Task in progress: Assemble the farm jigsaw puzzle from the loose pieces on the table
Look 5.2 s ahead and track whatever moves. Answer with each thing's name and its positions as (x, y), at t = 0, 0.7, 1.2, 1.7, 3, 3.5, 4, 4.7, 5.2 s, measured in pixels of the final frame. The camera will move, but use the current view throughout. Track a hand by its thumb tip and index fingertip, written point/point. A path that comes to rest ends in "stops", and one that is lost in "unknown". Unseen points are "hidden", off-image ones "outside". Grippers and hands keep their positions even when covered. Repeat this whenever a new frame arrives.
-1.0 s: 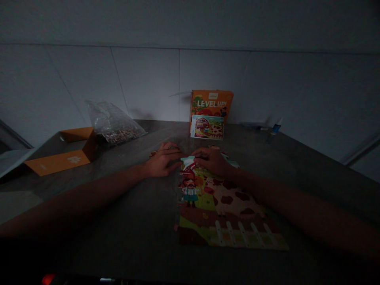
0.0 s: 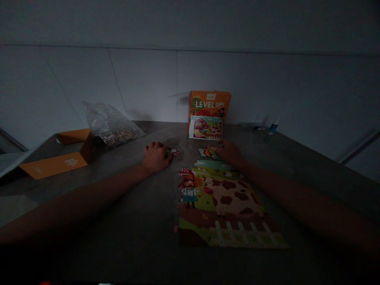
pale green piece with barn edge: (214, 150) (217, 147) (196, 164) (195, 166) (190, 162) stops
left hand: (173, 155)/(171, 150) (177, 161)/(182, 160) (191, 174)/(197, 161) (190, 173)/(189, 169) (182, 162)/(186, 158) (182, 165)/(186, 166) (185, 167)/(186, 166) (180, 167)/(189, 171) (179, 166)/(187, 169)
right hand: (211, 148)/(217, 146) (215, 145)/(213, 140) (190, 172)/(189, 147) (195, 169)/(192, 143) (196, 161)/(192, 157) (195, 162)/(193, 161) (194, 164)/(192, 163) (201, 160)/(194, 163) (197, 163)/(195, 164)

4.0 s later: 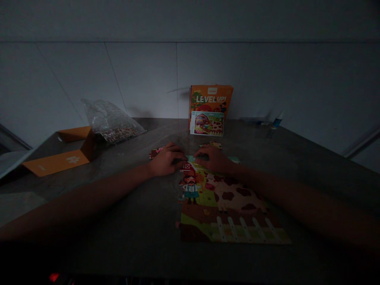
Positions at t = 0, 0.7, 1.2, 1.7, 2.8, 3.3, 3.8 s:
left hand: (186, 163)/(187, 163) (181, 163)/(191, 167) (180, 163)/(188, 165) (177, 160)/(186, 162) (186, 185)/(197, 178) (185, 198)/(202, 178) (189, 195)/(207, 178)
right hand: (196, 160)/(194, 159) (202, 156)/(196, 160) (199, 159)/(196, 160) (199, 159)/(196, 160) (225, 136)/(222, 134) (212, 146)/(213, 145) (212, 144)/(213, 138)

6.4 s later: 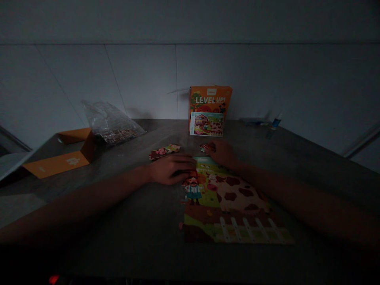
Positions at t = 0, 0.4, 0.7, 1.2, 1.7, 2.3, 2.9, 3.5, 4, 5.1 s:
barn roof puzzle piece: (206, 148) (207, 147) (208, 145) (194, 159) (196, 160) (192, 159) (190, 157) (182, 158) (180, 162) (180, 161)
left hand: (187, 172)/(196, 166) (187, 176)/(198, 171) (187, 173)/(197, 166) (188, 167)/(194, 160) (186, 166)/(197, 156) (188, 167)/(194, 151) (186, 164)/(191, 150) (179, 160)/(183, 151) (176, 165)/(183, 160) (174, 164)/(184, 161)

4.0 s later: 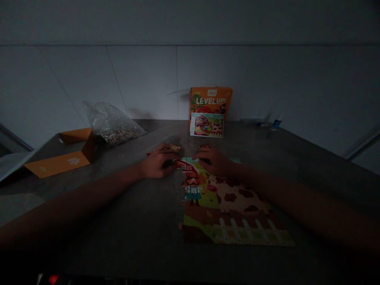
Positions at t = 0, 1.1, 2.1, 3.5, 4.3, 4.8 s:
left hand: (177, 166)/(183, 161) (175, 164)/(184, 161) (175, 164)/(186, 163) (175, 165)/(186, 163) (175, 165)/(189, 166) (175, 164)/(185, 164)

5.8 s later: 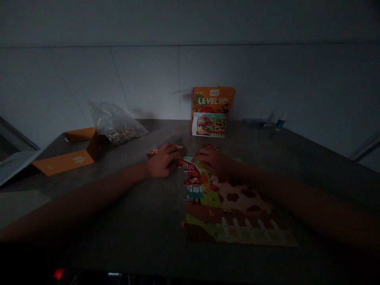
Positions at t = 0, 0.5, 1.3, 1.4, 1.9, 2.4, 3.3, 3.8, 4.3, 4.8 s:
red and orange puzzle piece: (208, 146) (208, 146) (208, 146) (208, 146) (208, 146) (208, 148) (195, 151) (188, 150) stops
left hand: (177, 163)/(182, 162) (178, 163)/(183, 161) (178, 163)/(183, 161) (178, 163)/(183, 161) (176, 163)/(182, 159) (176, 160)/(180, 160) (182, 166)/(194, 157) (179, 164)/(191, 154) stops
right hand: (201, 162)/(192, 163) (203, 167)/(187, 167) (202, 165)/(189, 167) (202, 165)/(189, 166) (203, 164)/(190, 166) (212, 151)/(214, 145) (200, 153)/(198, 148) (205, 150)/(204, 150) (206, 151)/(201, 149) (204, 145)/(201, 145)

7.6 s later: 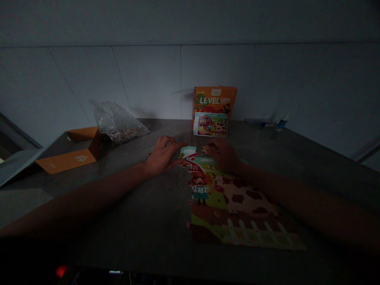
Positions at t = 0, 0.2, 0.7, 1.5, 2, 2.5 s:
pale green piece with red tip: (188, 153) (190, 157) (204, 145) (206, 148) hidden hidden
dark red puzzle piece: hidden hidden hidden (171, 149) (186, 153) (192, 151)
left hand: (185, 161)/(186, 144) (186, 164)/(188, 148) (181, 157)/(182, 134) (174, 153)/(175, 144) (186, 164)/(189, 146) (186, 160)/(190, 145)
right hand: (206, 148)/(206, 150) (200, 159)/(199, 161) (210, 144)/(211, 150) (212, 146)/(213, 145) (198, 175)/(185, 158) (201, 164)/(191, 155)

